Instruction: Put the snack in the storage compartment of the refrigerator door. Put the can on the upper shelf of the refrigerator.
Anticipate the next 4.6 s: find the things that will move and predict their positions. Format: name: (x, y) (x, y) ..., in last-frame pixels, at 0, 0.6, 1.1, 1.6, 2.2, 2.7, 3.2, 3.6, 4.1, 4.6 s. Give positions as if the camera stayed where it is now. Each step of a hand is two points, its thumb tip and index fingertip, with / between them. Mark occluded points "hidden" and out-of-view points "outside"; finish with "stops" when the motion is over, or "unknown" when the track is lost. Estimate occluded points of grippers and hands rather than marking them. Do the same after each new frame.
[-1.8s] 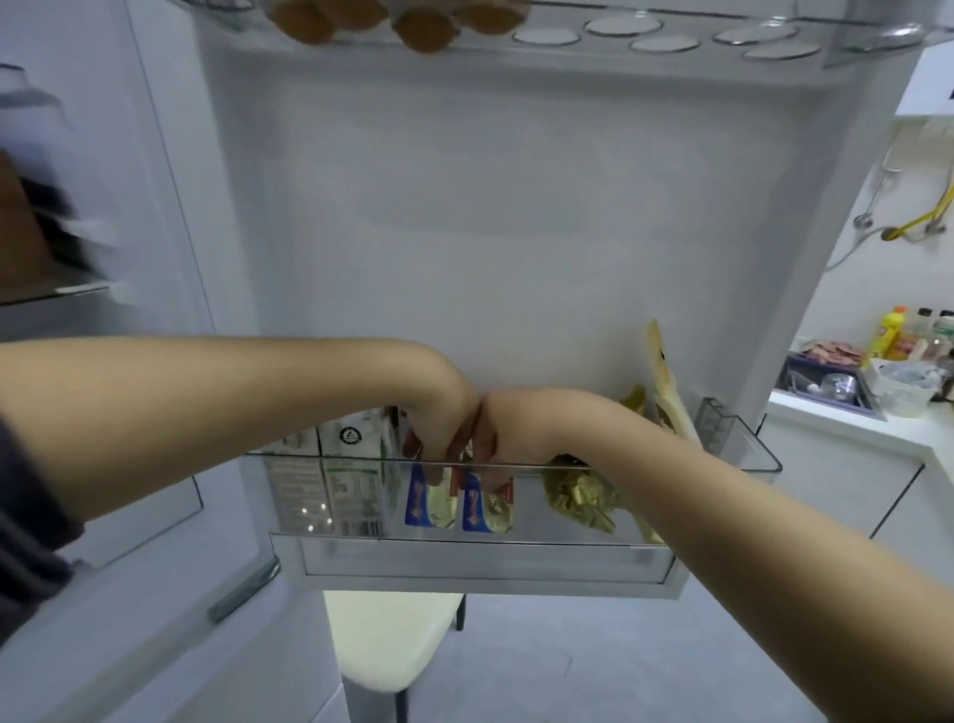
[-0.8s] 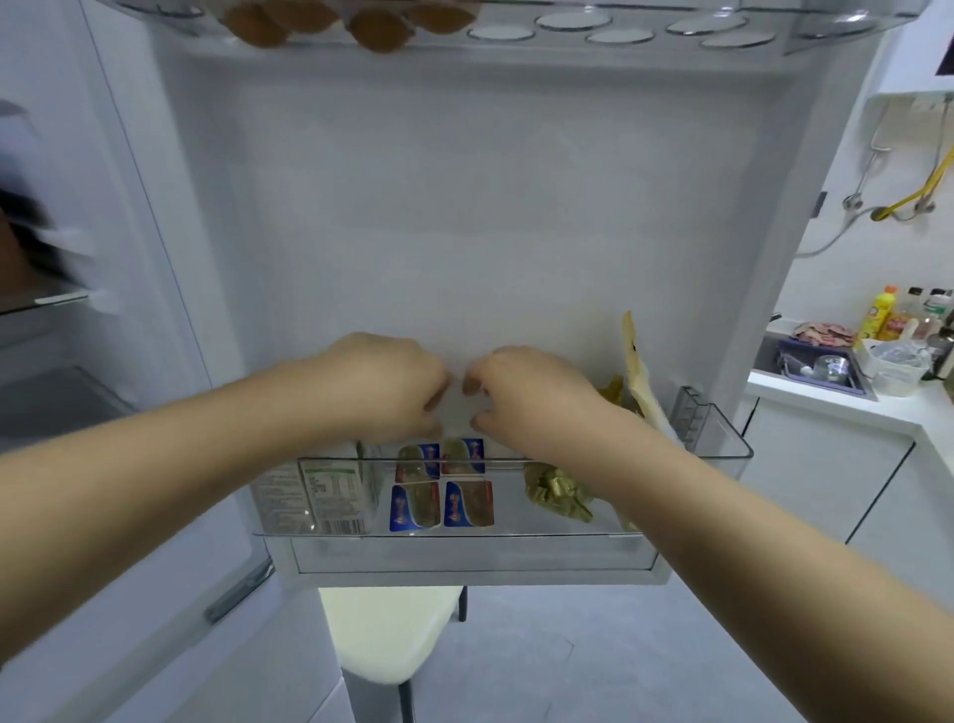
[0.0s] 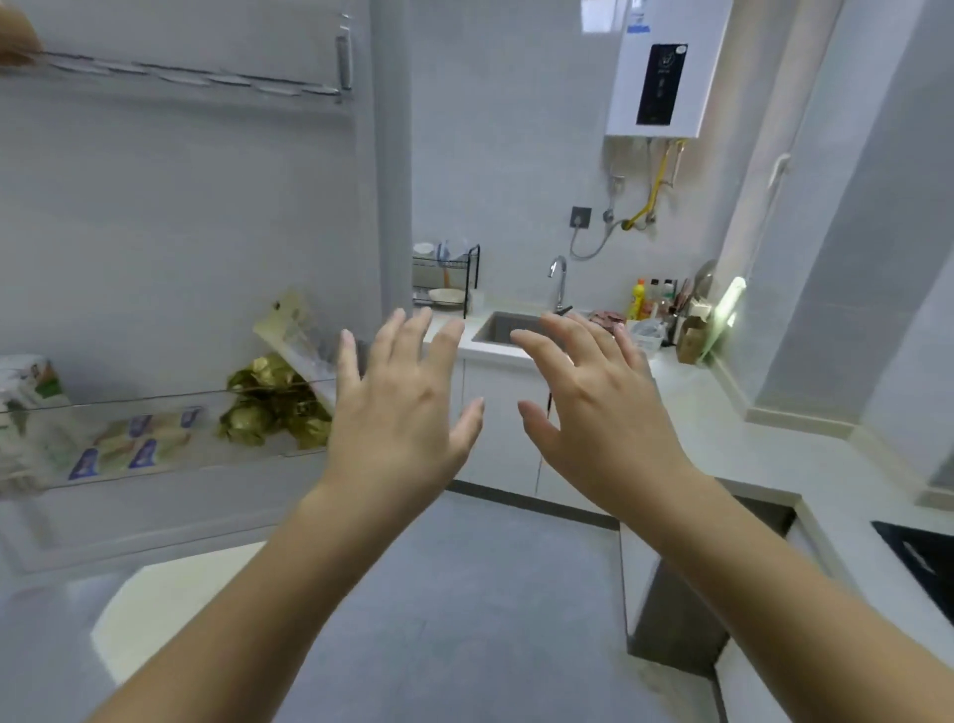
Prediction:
left hand: (484, 394)/(458, 308) outside outside outside outside outside outside outside outside outside
right hand: (521, 406)/(520, 337) outside outside unknown

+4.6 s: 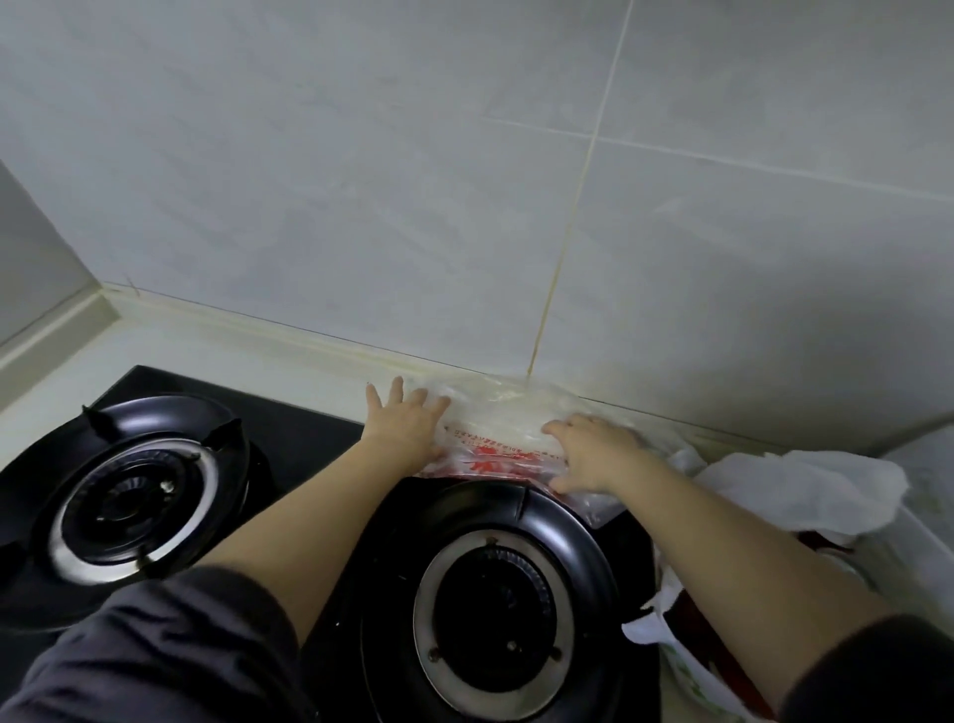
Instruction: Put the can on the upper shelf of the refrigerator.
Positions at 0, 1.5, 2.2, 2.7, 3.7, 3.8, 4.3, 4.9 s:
clear plastic bag with red print: (507, 440) (514, 508) stops
small white plastic bag with green print: (775, 544) (829, 676) outside stops
red cola can: hidden (838, 705) hidden outside outside outside outside outside
red cola can: hidden (866, 691) outside outside outside outside outside outside
left hand: (449, 442)/(444, 387) (830, 702)/(759, 612) outside outside outside outside outside outside
right hand: (549, 483)/(541, 422) (853, 716)/(878, 644) outside outside outside outside outside outside

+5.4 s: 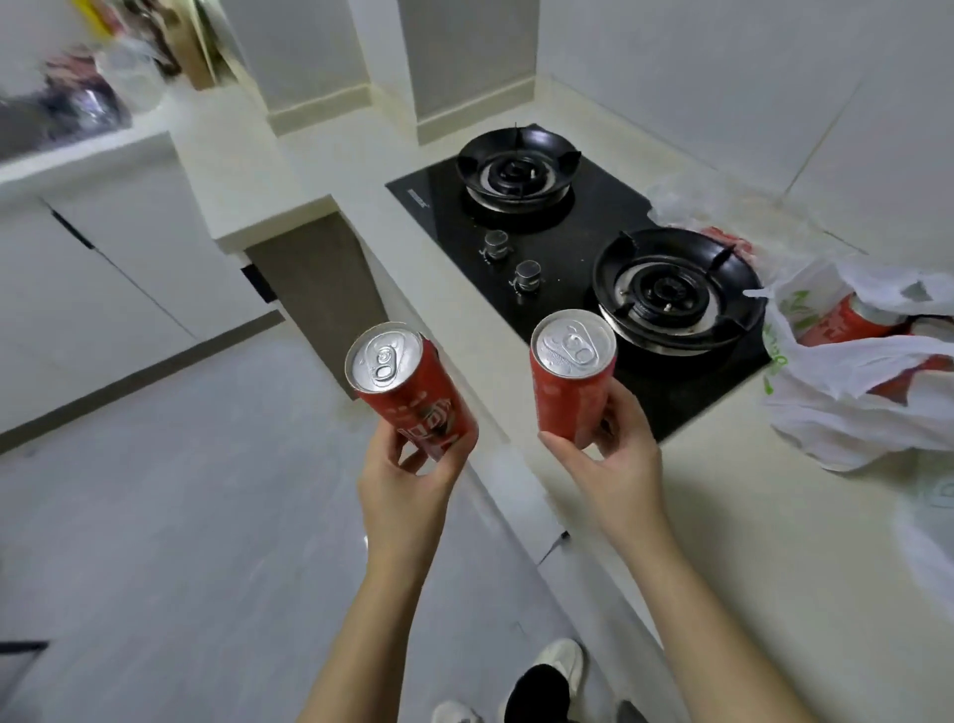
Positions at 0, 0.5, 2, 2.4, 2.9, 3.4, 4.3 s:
red cola can: (410, 389) outside hidden hidden hidden hidden hidden
red cola can: (572, 376) (7, 418) hidden hidden hidden hidden hidden
left hand: (473, 436)/(434, 401) outside unknown
right hand: (539, 438)/(579, 376) (65, 523)/(117, 398) unknown

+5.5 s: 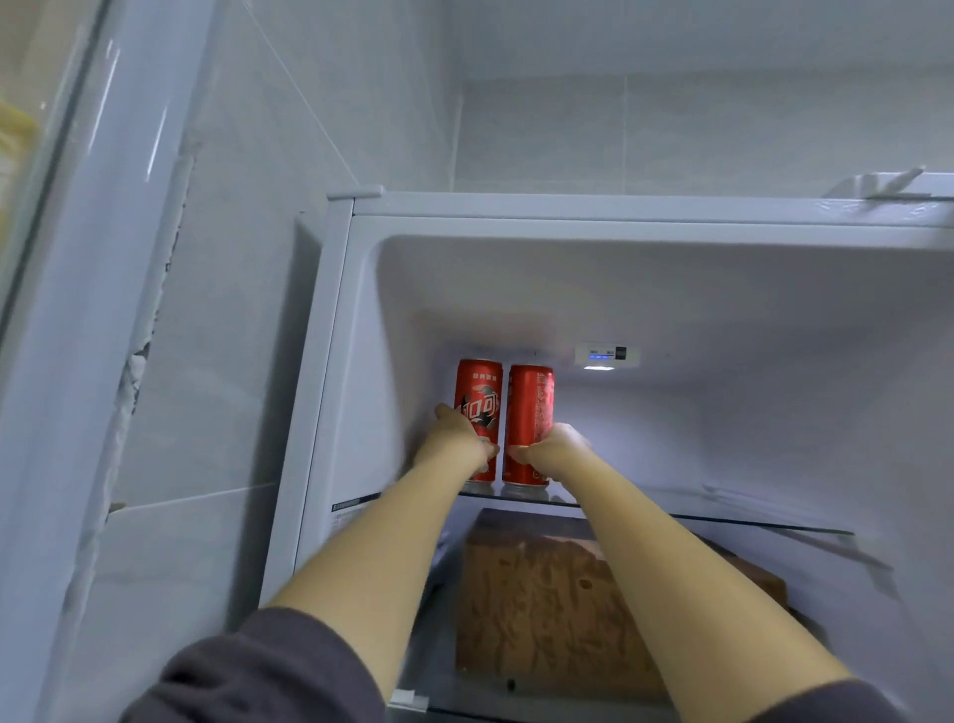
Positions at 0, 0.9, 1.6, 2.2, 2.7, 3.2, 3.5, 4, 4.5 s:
red cola can: (529, 423) (522, 426) (538, 402) hidden hidden hidden hidden hidden hidden
left hand: (495, 446)/(456, 418) (486, 440)/(465, 423) (610, 409)/(586, 419) unknown
right hand: (503, 447)/(531, 440) (524, 453)/(541, 449) (740, 518)/(739, 461) unknown

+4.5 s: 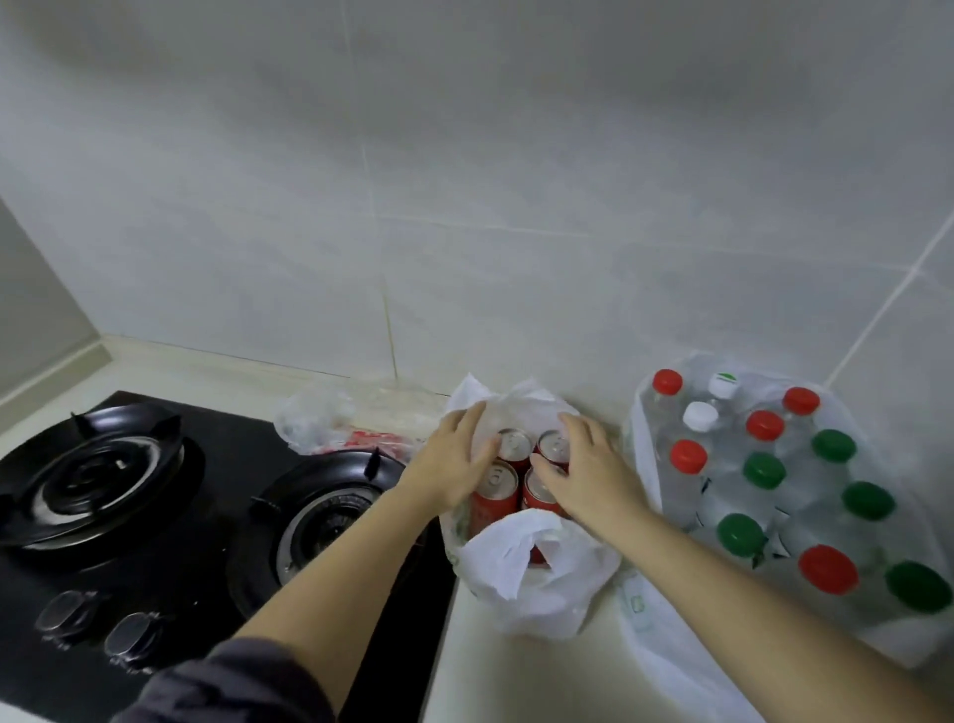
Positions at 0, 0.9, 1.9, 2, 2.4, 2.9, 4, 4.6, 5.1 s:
small white plastic bag with green print: (529, 522) (524, 550) (513, 566) (513, 566) (513, 566) (513, 566) (513, 566) (513, 566) hidden
red cola can: (493, 498) (493, 498) (472, 474) (439, 470) outside outside outside hidden hidden
red cola can: (544, 496) (544, 496) (542, 469) (525, 466) (439, 711) outside outside outside hidden
left hand: (499, 435)/(483, 400) (500, 565)/(465, 475) (492, 489)/(464, 436) (461, 489)/(428, 428) outside/(278, 686) outside outside unknown
right hand: (533, 452)/(558, 410) (550, 463)/(562, 457) (516, 464)/(553, 423) (497, 453)/(538, 404) (405, 718)/(451, 629) outside outside unknown

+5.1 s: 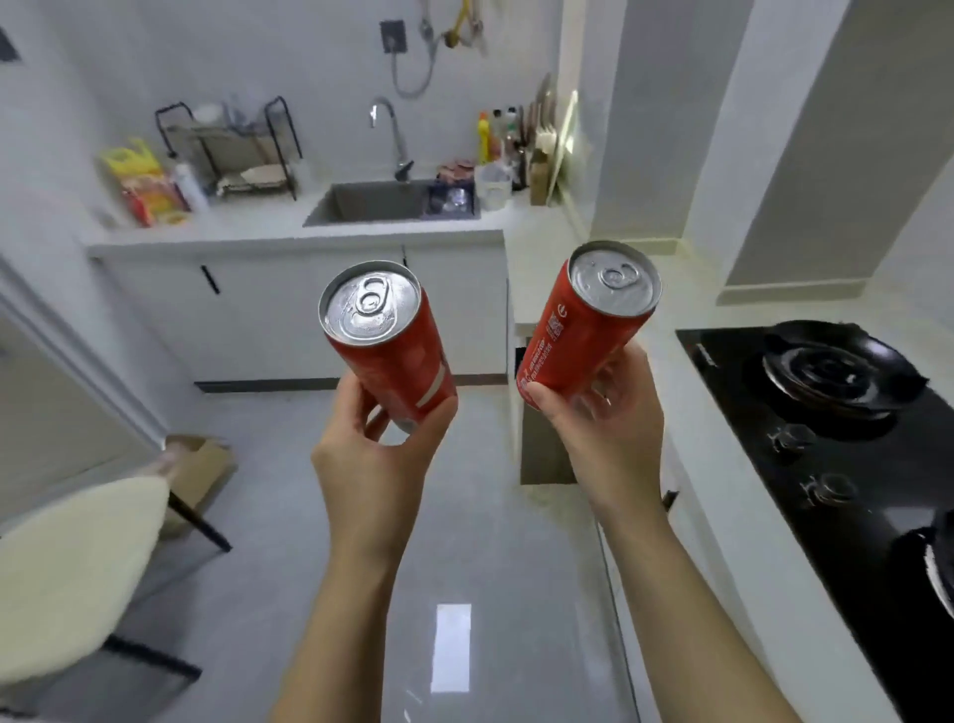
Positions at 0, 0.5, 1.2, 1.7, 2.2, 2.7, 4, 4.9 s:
red cola can: (388, 346) outside hidden hidden hidden hidden hidden hidden
red cola can: (587, 325) (263, 328) hidden hidden hidden hidden hidden hidden
left hand: (458, 400)/(399, 349) (74, 543)/outside unknown
right hand: (524, 389)/(581, 327) (238, 428)/(266, 329) unknown

